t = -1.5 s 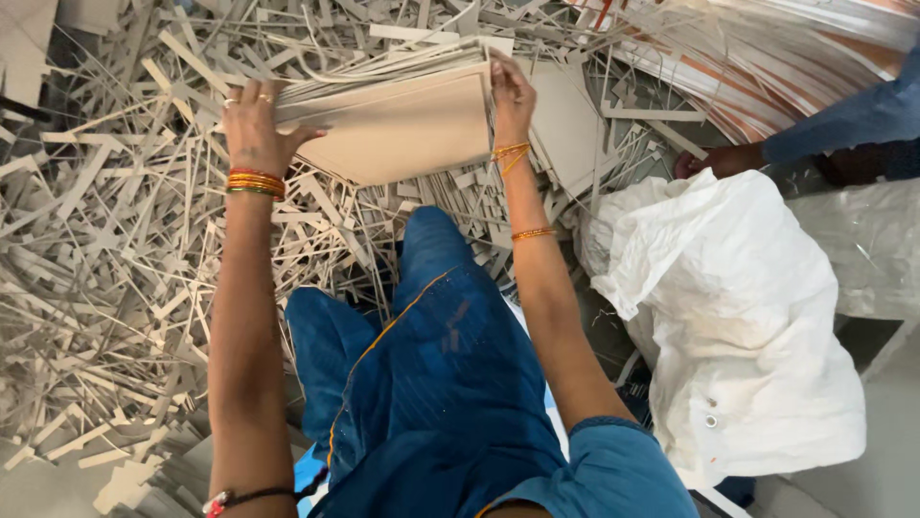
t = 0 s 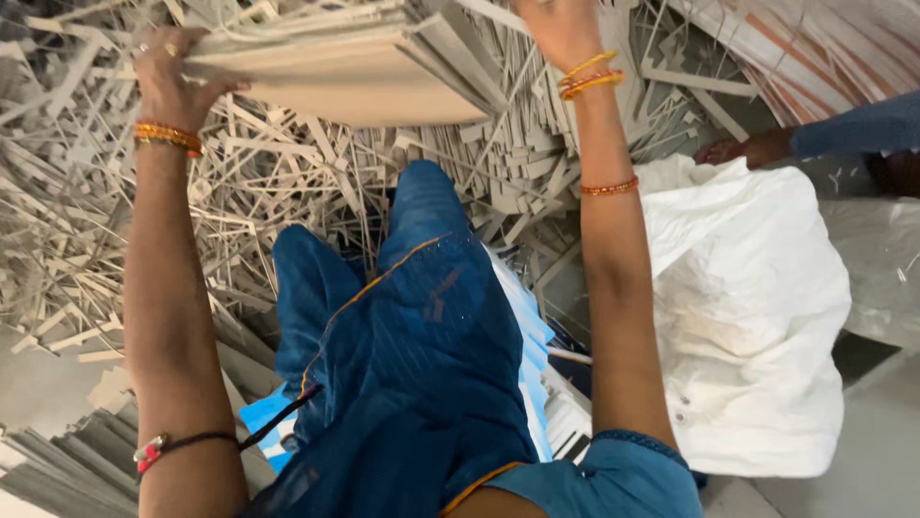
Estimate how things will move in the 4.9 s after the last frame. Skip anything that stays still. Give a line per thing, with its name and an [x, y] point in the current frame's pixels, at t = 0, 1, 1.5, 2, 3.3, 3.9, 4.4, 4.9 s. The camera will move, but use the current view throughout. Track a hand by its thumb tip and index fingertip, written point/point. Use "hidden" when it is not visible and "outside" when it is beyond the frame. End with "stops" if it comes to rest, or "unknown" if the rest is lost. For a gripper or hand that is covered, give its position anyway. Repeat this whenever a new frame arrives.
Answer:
stack of beige cardboard sheets: [345, 69] [349, 93] [346, 83] [355, 87] [323, 56] [339, 75] [315, 83] [411, 99]
left hand: [253, 81]/[208, 32] [281, 113]/[251, 68] [272, 89]/[229, 31] [278, 105]/[232, 49] [382, 39]/[376, 16] [398, 73]/outside [420, 96]/[398, 18] [268, 93]/[248, 74]

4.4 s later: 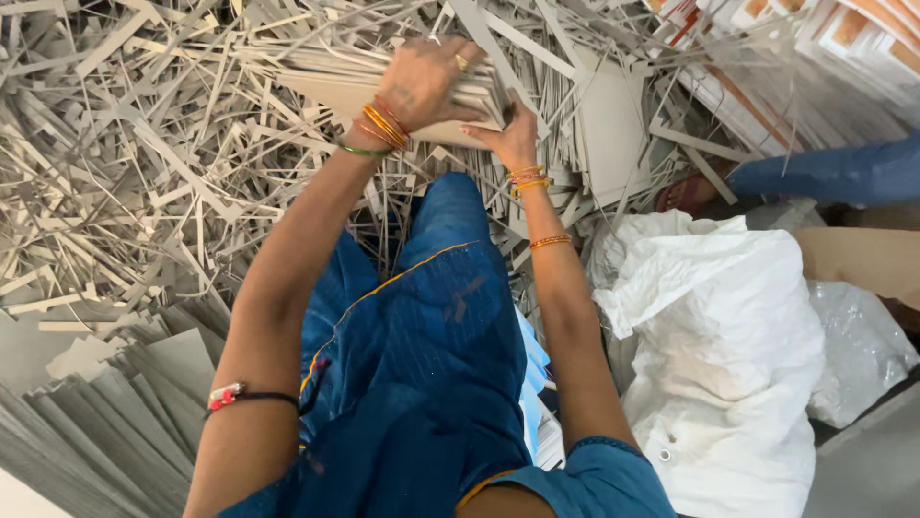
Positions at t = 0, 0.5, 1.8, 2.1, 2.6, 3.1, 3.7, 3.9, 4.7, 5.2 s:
stack of beige cardboard sheets: [385, 89] [465, 119] [476, 109] [474, 107] [477, 109] [477, 118] [489, 141] [485, 129] [476, 100] [474, 113]
left hand: [478, 116]/[476, 47] [338, 92]/[320, 73] [348, 70]/[345, 32] [340, 66]/[336, 25] [371, 78]/[361, 61] [377, 88]/[342, 67] [386, 128]/[379, 125] [363, 103]/[356, 99] [338, 63]/[345, 37] [441, 124]/[419, 60]
right hand: [454, 124]/[491, 76] [408, 143]/[416, 87] [545, 88]/[558, 45] [501, 77]/[502, 65] [508, 94]/[512, 83] [492, 124]/[512, 104] outside outside [469, 116]/[497, 54] [540, 91]/[541, 59]

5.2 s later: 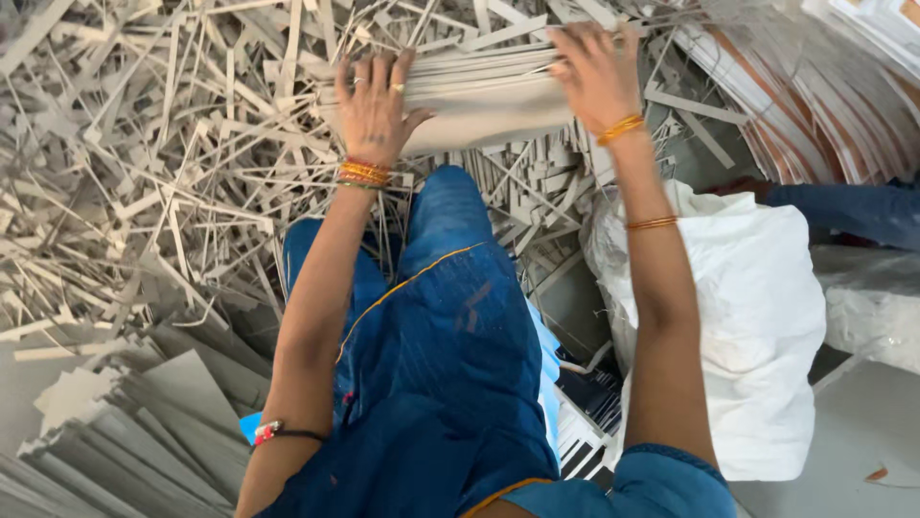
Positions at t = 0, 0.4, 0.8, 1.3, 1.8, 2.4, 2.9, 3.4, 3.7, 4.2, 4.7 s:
stack of beige cardboard sheets: [474, 101] [476, 112] [456, 117] [458, 111] [442, 106] [440, 90] [438, 97] [447, 131] [440, 131] [431, 149] [434, 130]
left hand: [438, 114]/[410, 45] [430, 132]/[410, 77] [405, 131]/[383, 86] [405, 122]/[377, 72] [404, 105]/[366, 55] [406, 87]/[359, 33] [512, 93]/[483, 36] [498, 151]/[481, 112] [496, 165]/[485, 126] [497, 177]/[492, 139] [509, 141]/[489, 98]
right hand: [545, 73]/[545, 36] [578, 90]/[598, 64] [550, 72]/[570, 70] [596, 104]/[601, 102] [556, 156]/[565, 149] [645, 240]/[651, 220] [570, 64]/[574, 47] [581, 32]/[566, 41] [553, 77]/[555, 84] [646, 1]/[622, 23] [544, 71]/[554, 55]

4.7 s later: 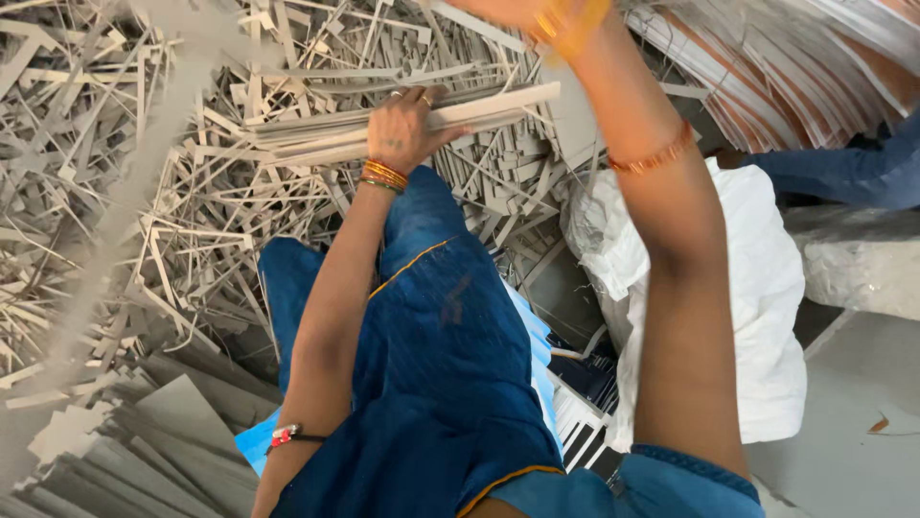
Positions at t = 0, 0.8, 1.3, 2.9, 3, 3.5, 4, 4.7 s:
stack of beige cardboard sheets: [395, 127] [388, 111] [392, 105] [418, 90] [418, 93] [398, 92] [432, 100] [506, 97]
left hand: [470, 130]/[445, 90] [442, 64]/[413, 41] [467, 75]/[458, 48] [224, 84]/[204, 72] [274, 52]/[249, 52] [219, 118]/[201, 112] [312, 163]/[241, 114] [562, 108]/[592, 42]
right hand: [485, 53]/[494, 37] [498, 72]/[494, 47] [517, 31]/[506, 30] [484, 88]/[536, 16] [487, 93]/[532, 21] [451, 105]/[443, 26] [486, 113]/[517, 74] [562, 104]/[599, 71]

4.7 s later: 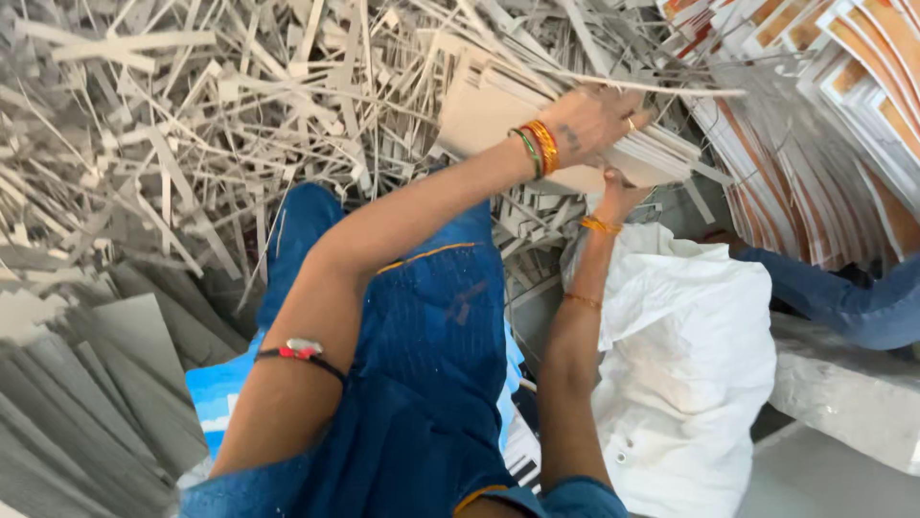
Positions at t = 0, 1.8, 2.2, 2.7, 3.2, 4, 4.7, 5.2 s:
stack of beige cardboard sheets: [561, 129] [573, 147] [570, 146] [565, 141] [582, 158] [579, 143] [643, 94] [610, 115]
left hand: [611, 157]/[660, 107] [118, 25]/outside [138, 29]/outside [540, 83]/[545, 71] [548, 163]/[565, 134] [304, 85]/outside [520, 38]/[483, 15] [505, 19]/[511, 22]
right hand: [611, 153]/[653, 134] [605, 174]/[640, 158] [615, 172]/[634, 157] [604, 169]/[636, 149] [609, 169]/[640, 151] [632, 161]/[633, 165] [748, 150]/[723, 108] [757, 165]/[748, 95]

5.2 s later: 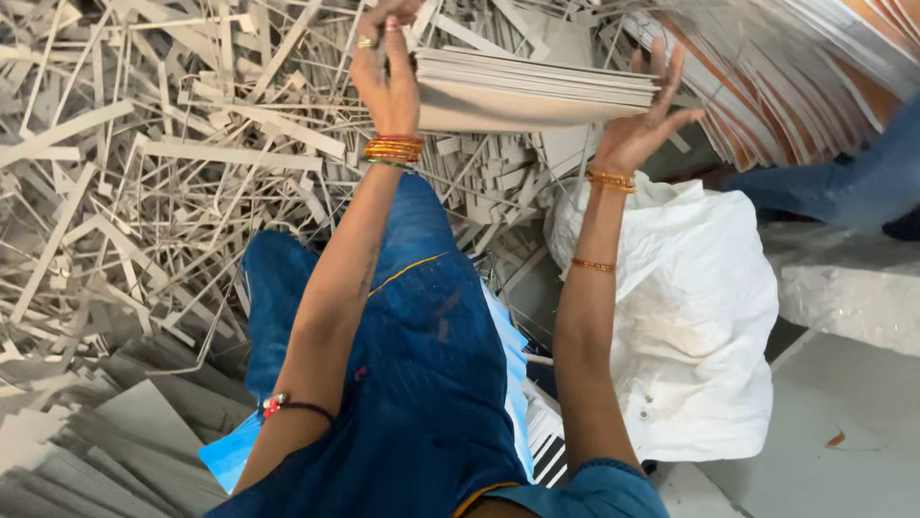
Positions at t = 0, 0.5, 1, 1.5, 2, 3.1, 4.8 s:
stack of beige cardboard sheets: [532, 91] [526, 94] [481, 92] [421, 117] [410, 123] [474, 140] [507, 84]
left hand: [394, 21]/[404, 20] [397, 41]/outside [525, 125]/[509, 55] [419, 131]/[413, 52] [325, 123]/[285, 43] [42, 119]/[36, 113] outside
right hand: [696, 105]/[671, 31] [556, 90]/[603, 24] [575, 126]/[625, 98] [480, 135]/[534, 72] [437, 141]/[482, 115] [538, 169]/[583, 147] [666, 102]/[650, 38]

